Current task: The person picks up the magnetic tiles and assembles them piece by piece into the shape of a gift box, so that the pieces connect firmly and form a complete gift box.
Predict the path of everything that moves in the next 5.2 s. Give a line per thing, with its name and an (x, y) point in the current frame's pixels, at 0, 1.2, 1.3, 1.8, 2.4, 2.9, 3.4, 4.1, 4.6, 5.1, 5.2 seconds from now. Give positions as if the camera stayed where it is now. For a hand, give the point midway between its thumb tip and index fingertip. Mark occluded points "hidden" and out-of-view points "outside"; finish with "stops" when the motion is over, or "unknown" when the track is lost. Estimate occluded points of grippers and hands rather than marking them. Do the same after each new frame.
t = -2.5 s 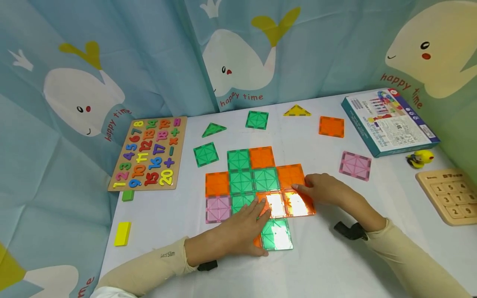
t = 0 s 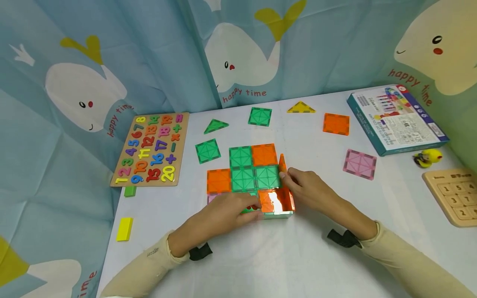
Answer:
green and orange magnetic tile box assembly: (256, 190) (258, 189) (258, 190) (258, 189) (259, 189) (258, 189) (257, 189) (253, 184) (244, 190) stops
left hand: (268, 212) (221, 190) (221, 189) (226, 185) (237, 187) (245, 216) (238, 207) (225, 168) (219, 169) (222, 184) (223, 185)
right hand: (296, 182) (297, 182) (296, 182) (296, 182) (296, 179) (290, 160) (295, 165) (299, 192) (286, 216) (306, 190) (305, 190)

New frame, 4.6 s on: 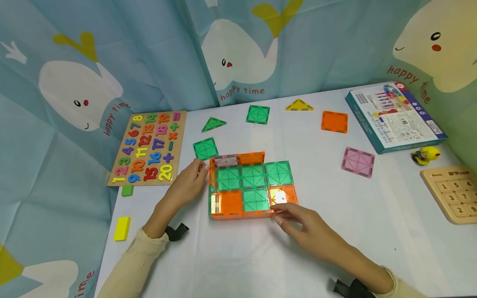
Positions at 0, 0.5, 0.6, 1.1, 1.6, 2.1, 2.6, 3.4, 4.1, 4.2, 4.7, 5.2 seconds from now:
green square magnetic tile: (206, 149) (206, 149) (206, 149) (206, 149) (206, 149) (206, 149) (206, 149) (206, 149) (199, 151) (196, 146) (226, 170) (226, 168)
left hand: (217, 168) (220, 183) (221, 184) (222, 185) (222, 185) (222, 185) (222, 184) (214, 149) (209, 150) (208, 148) (237, 171) (235, 166)
right hand: (284, 215) (304, 188) (303, 188) (297, 188) (300, 186) (284, 183) stops

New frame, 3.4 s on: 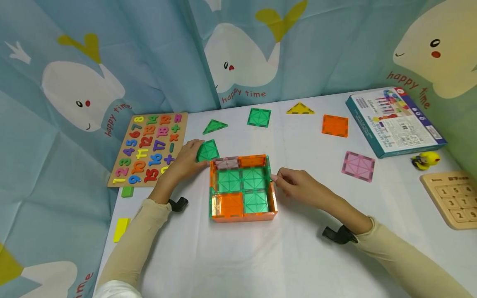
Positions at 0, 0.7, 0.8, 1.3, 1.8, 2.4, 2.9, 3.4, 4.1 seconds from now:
green square magnetic tile: (207, 151) (200, 153) (197, 147) (227, 172) stops
left hand: (215, 151) (210, 152) (209, 150) (238, 173) (236, 168) (227, 160) stops
right hand: (286, 185) (283, 185) (283, 185) (283, 186) (283, 186) (286, 183) (328, 158) (366, 162) (364, 168)

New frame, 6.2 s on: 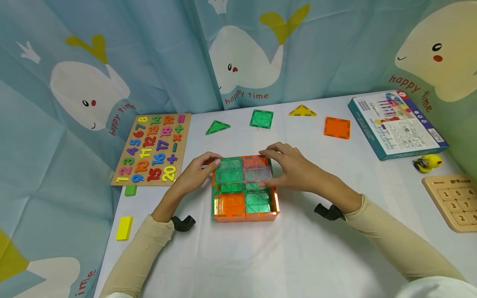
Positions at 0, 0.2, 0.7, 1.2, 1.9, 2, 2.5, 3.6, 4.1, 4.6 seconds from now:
orange square magnetic tile: (337, 127) (337, 127) (336, 127) (336, 128) (308, 138) (289, 147) (239, 199) (229, 200) stops
right hand: (270, 168) (286, 152) (338, 124) (349, 129) (319, 141) (302, 150) (250, 198) (245, 183) (270, 123) (270, 117)

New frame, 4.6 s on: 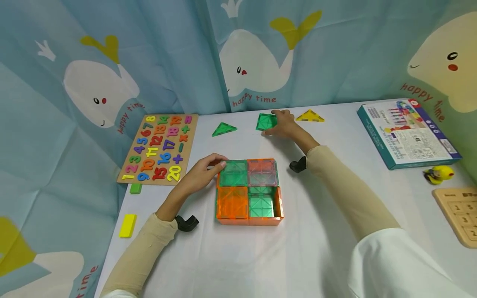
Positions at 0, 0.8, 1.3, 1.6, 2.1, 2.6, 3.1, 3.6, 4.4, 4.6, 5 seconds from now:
green and orange magnetic tile box assembly: (249, 195) (249, 195) (249, 195) (249, 195) (249, 195) (249, 195) (250, 194) (262, 181) stops
green square magnetic tile: (234, 173) (234, 173) (234, 173) (234, 173) (234, 173) (234, 173) (235, 173) (247, 160) stops
pink square magnetic tile: (262, 172) (262, 172) (262, 172) (262, 172) (262, 172) (262, 172) (263, 172) (275, 159) stops
orange square magnetic tile: (233, 203) (233, 203) (233, 203) (233, 203) (233, 203) (233, 203) (234, 202) (247, 187) stops
green square magnetic tile: (267, 123) (272, 130) (270, 152) (269, 188) (266, 203) (265, 201) (267, 201) (278, 187) stops
left hand: (236, 162) (236, 163) (236, 163) (236, 163) (236, 163) (234, 162) (232, 175) (244, 164) (229, 130) (229, 124) (232, 128)
right hand: (277, 121) (283, 130) (280, 155) (279, 189) (276, 207) (278, 201) (284, 197) (296, 185) stops

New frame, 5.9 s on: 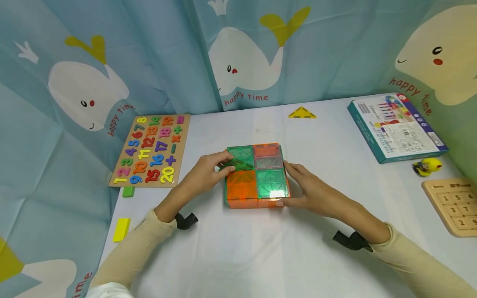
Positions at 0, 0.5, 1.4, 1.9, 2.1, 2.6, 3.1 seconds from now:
right hand: (290, 180) (290, 181) (312, 123) (315, 113) stops

